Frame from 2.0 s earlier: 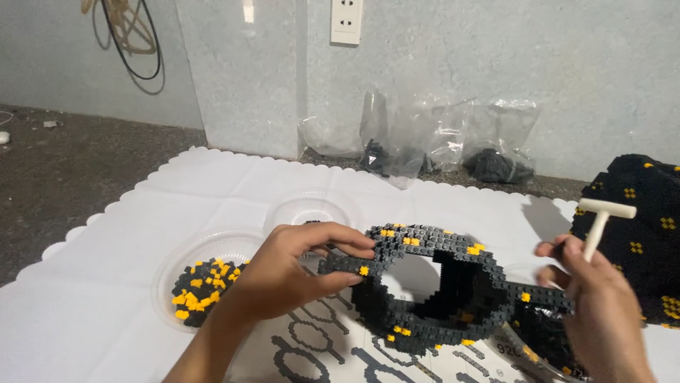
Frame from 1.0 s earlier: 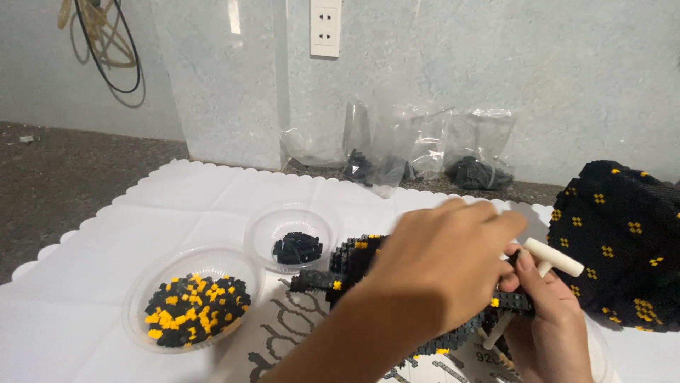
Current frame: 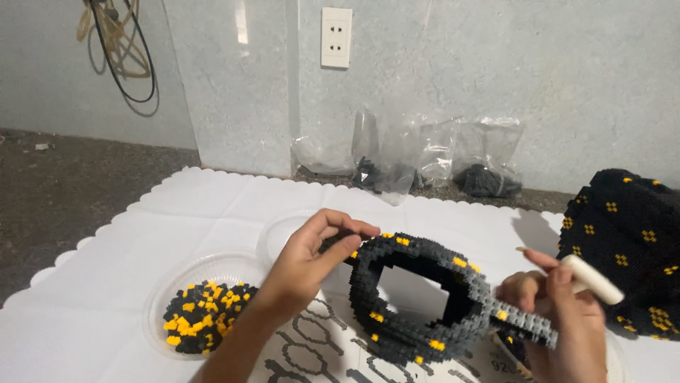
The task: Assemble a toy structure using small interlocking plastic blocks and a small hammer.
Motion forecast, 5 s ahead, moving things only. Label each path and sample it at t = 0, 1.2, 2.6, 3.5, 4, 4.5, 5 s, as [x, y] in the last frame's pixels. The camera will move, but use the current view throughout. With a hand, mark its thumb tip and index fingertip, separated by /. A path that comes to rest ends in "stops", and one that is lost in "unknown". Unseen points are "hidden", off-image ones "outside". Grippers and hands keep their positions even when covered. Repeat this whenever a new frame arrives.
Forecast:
black and yellow ring-shaped block structure: [419, 299] [430, 287] [424, 286] [428, 287] [428, 287] [427, 288] [423, 290]
small white hammer: [579, 287] [579, 351] stops
left hand: [355, 237]/[357, 237] [368, 286]/[363, 275] [355, 280]/[346, 277] [357, 279]/[348, 282] [359, 277]/[350, 281] [362, 275]/[359, 272] [356, 274]/[364, 268]
right hand: [563, 270]/[531, 253] [381, 314]/[380, 254] [371, 320]/[381, 270] [381, 323]/[393, 279] [382, 303]/[393, 285] [382, 306]/[396, 276] [378, 307]/[394, 274]

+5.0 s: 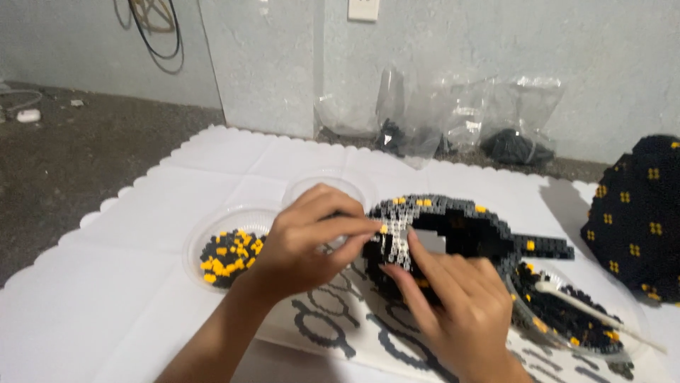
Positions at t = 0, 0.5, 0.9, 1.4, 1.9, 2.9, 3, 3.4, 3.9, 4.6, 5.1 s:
black and yellow ring-shaped block structure: [438, 252] [434, 252] [440, 252] [433, 248] [425, 230] [425, 230] [425, 230] [426, 232] [421, 233] [427, 225] [431, 222]
small white hammer: [593, 313] [593, 313] [593, 313] [593, 313] [593, 313] [593, 313] [593, 313] [593, 313] [593, 313] [545, 283] [560, 288]
left hand: [371, 233]/[379, 227] [377, 229]/[378, 223] [368, 224]/[378, 215] [359, 217]/[370, 205] [355, 217]/[369, 208] [361, 219]/[367, 213] [361, 220]/[367, 210] [361, 220]/[368, 210] [356, 219]/[365, 211] [369, 205]/[371, 194] [370, 207]/[370, 197]
right hand: [391, 266]/[409, 234] [445, 237]/[447, 222] [478, 265]/[488, 213] [483, 279]/[484, 201] [473, 266]/[482, 191] [374, 245]/[381, 193] [375, 244]/[381, 193] [374, 246]/[380, 196] [406, 255]/[410, 191] [542, 285]/[538, 279] [574, 299]/[566, 284]

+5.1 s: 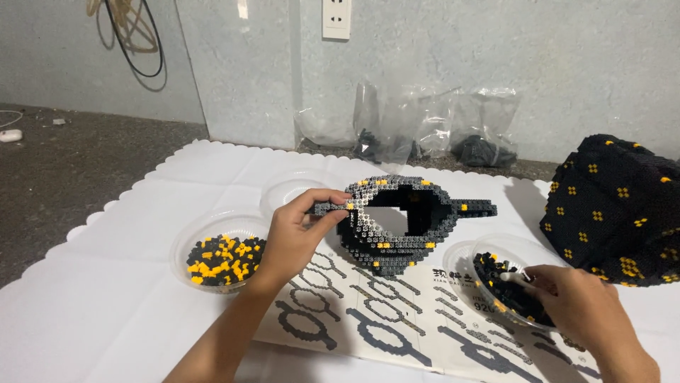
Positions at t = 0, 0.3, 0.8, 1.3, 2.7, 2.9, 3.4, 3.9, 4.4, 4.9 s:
small white hammer: [521, 280] [530, 222] [420, 156] [382, 201] [386, 209] [379, 217] [375, 216] [379, 212] [376, 214] [368, 224]
right hand: [535, 289]/[528, 277] [542, 247]/[528, 226] [424, 186]/[419, 155] [404, 214]/[394, 204] [406, 225]/[395, 213] [401, 227]/[389, 225] [397, 227]/[387, 226] [402, 224]/[390, 222] [398, 227]/[386, 222] [389, 237]/[379, 234]

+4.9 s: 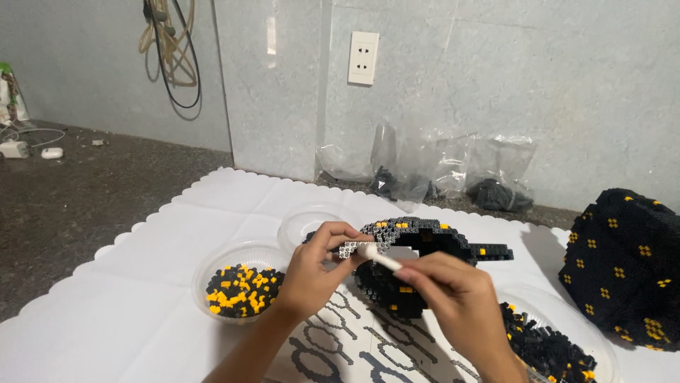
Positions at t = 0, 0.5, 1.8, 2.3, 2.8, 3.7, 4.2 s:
small white hammer: [385, 261] [386, 258] [541, 330] [550, 351] stops
right hand: [404, 275]/[394, 271] [409, 272]/[399, 265] [536, 312]/[557, 353] [547, 338]/[538, 315] [531, 328]/[527, 322] [530, 323]/[523, 313] [524, 306]/[532, 313]

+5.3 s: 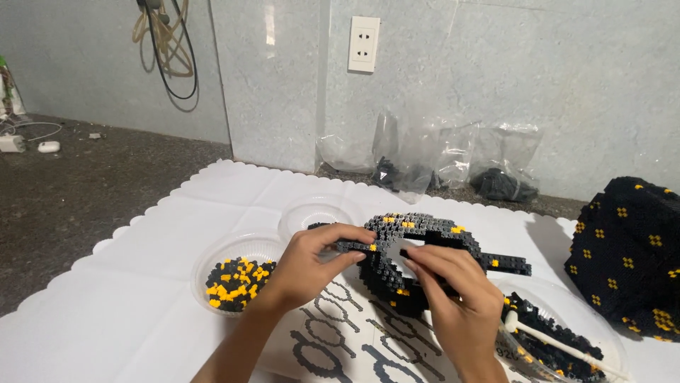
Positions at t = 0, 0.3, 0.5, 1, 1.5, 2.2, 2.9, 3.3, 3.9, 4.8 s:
small black block: [405, 253] [398, 253] [396, 253] [349, 224] [307, 198] [339, 228] [345, 232] [343, 230] [348, 239] [350, 242]
left hand: [363, 254]/[372, 238] [366, 255]/[372, 242] [380, 273]/[385, 251] [390, 264]/[390, 257] [306, 209]/[307, 192] [336, 232]/[341, 226] [343, 238]/[347, 232] [340, 234]/[343, 231] [345, 246]/[349, 236] [349, 248]/[353, 238]
right hand: [408, 265]/[410, 251] [403, 266]/[404, 250] [401, 266]/[403, 252] [391, 273]/[391, 266] [387, 275]/[402, 250] stops

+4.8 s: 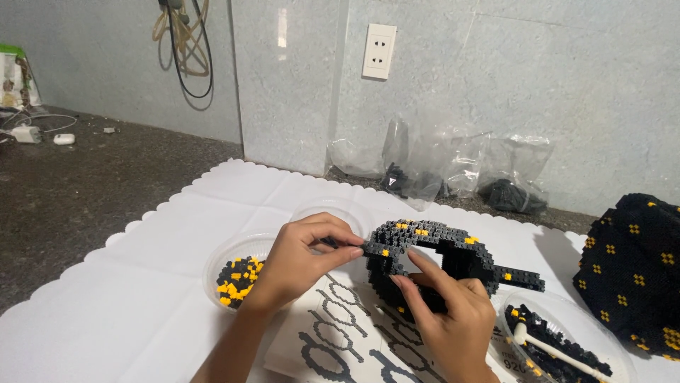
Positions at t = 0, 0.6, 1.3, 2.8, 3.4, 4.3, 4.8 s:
small white hammer: [563, 356] [563, 356] [563, 356] [563, 356] [563, 356] [540, 342] [578, 313]
right hand: [399, 279]/[412, 256] [399, 279]/[413, 256] [399, 279]/[413, 256] [399, 280]/[412, 257] [399, 279]/[410, 256] [549, 356]/[557, 342] [583, 331]/[585, 337]

